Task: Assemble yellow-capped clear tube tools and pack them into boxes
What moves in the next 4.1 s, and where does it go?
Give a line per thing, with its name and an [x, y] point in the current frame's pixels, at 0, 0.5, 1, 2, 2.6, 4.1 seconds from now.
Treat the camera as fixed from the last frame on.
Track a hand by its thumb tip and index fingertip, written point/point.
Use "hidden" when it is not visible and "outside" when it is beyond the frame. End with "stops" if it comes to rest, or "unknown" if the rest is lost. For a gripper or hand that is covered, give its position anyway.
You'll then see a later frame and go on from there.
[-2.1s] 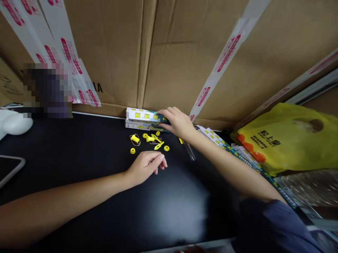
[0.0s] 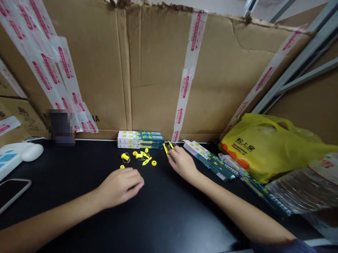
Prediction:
yellow plastic rod: [171, 145] [174, 151] [168, 158] [152, 180] [154, 180] [146, 182]
round yellow cap: [154, 163] [154, 163] [154, 163] [154, 163] [155, 167] [153, 182]
left hand: [141, 183]/[142, 186] [143, 206]/[145, 208] [145, 182]/[156, 175] [146, 181]/[147, 180] [146, 183]/[150, 179] [145, 185]/[148, 175]
right hand: [170, 156]/[169, 156] [176, 153]/[179, 154] [150, 183]/[152, 186] [158, 170]/[157, 171] [154, 169]/[154, 167] [150, 188]/[154, 183]

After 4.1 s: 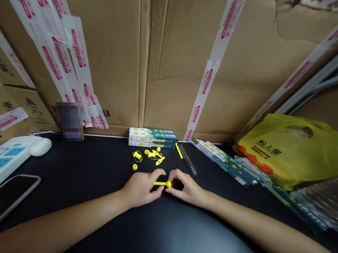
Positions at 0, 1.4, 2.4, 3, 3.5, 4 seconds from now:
yellow plastic rod: [161, 183] [165, 178] [167, 179] [166, 181] [162, 186] [170, 190]
round yellow cap: [169, 184] [174, 178] [173, 178] [165, 181] hidden hidden
left hand: [161, 187]/[164, 176] [158, 178]/[156, 182] [160, 181]/[158, 185] [166, 192]/[164, 179] [164, 187]/[165, 183] [165, 191]/[164, 191]
right hand: [167, 191]/[171, 186] [172, 182]/[175, 178] [171, 183]/[171, 179] [169, 184]/[171, 184] [167, 184]/[171, 192] [172, 173]/[172, 178]

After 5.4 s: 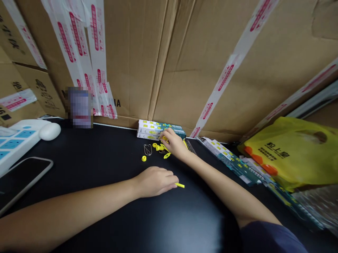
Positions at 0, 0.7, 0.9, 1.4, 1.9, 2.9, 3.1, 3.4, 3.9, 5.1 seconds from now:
yellow plastic rod: [179, 185] [179, 186] [179, 186] [179, 186] [182, 189] [171, 183] [171, 183] [172, 178] [175, 178] [168, 166]
bent metal wire clip: [148, 149] [147, 149] [147, 148] [150, 147] [175, 171] [176, 171] [177, 172] [177, 172] [178, 173] [176, 174]
left hand: [176, 186]/[173, 185] [177, 187]/[172, 185] [177, 187]/[173, 185] [176, 187]/[173, 184] [178, 188]/[174, 187] [173, 184]/[169, 187] [173, 184]/[170, 187] [174, 181]/[174, 184] [175, 180]/[178, 180] [170, 167]/[168, 171]
right hand: [163, 140]/[161, 139] [148, 150]/[151, 148] [148, 148]/[149, 147] [154, 153]/[154, 153] [173, 173]/[179, 175] [178, 175]/[178, 163] [176, 175]/[172, 177] [174, 174]/[172, 177] [178, 174]/[181, 183] [180, 167]/[185, 176]

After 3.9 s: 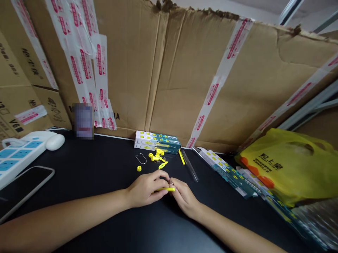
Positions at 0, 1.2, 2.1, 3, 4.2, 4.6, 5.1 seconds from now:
yellow plastic rod: [166, 189] [161, 177] [162, 179] [163, 185] stops
left hand: [166, 190]/[170, 190] [163, 178]/[161, 182] [163, 182]/[158, 185] [164, 188]/[157, 187] [162, 188]/[154, 191] stops
right hand: [169, 185]/[173, 194] [172, 177]/[177, 187] [170, 179]/[172, 188] [166, 184]/[173, 192] [166, 190]/[170, 192] stops

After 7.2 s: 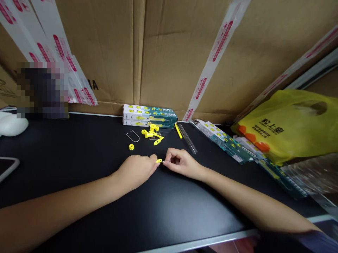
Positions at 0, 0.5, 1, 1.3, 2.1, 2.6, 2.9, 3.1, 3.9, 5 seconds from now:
left hand: [155, 164]/[149, 166] [156, 163]/[149, 166] [157, 165]/[149, 167] [156, 166]/[149, 166] [158, 167]/[149, 169] [157, 163]/[152, 163] [155, 161]/[153, 163] [156, 161]/[154, 161] [156, 162]/[151, 162] [157, 163]/[151, 165]

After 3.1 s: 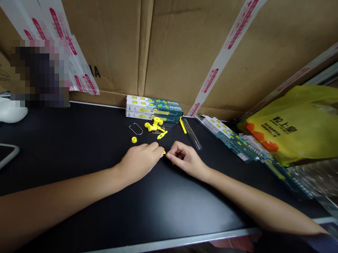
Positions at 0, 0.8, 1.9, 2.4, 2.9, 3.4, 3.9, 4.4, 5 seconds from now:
left hand: [158, 155]/[157, 156] [159, 156]/[154, 157] [159, 158]/[154, 159] [161, 161]/[155, 163] [161, 160]/[154, 161] stops

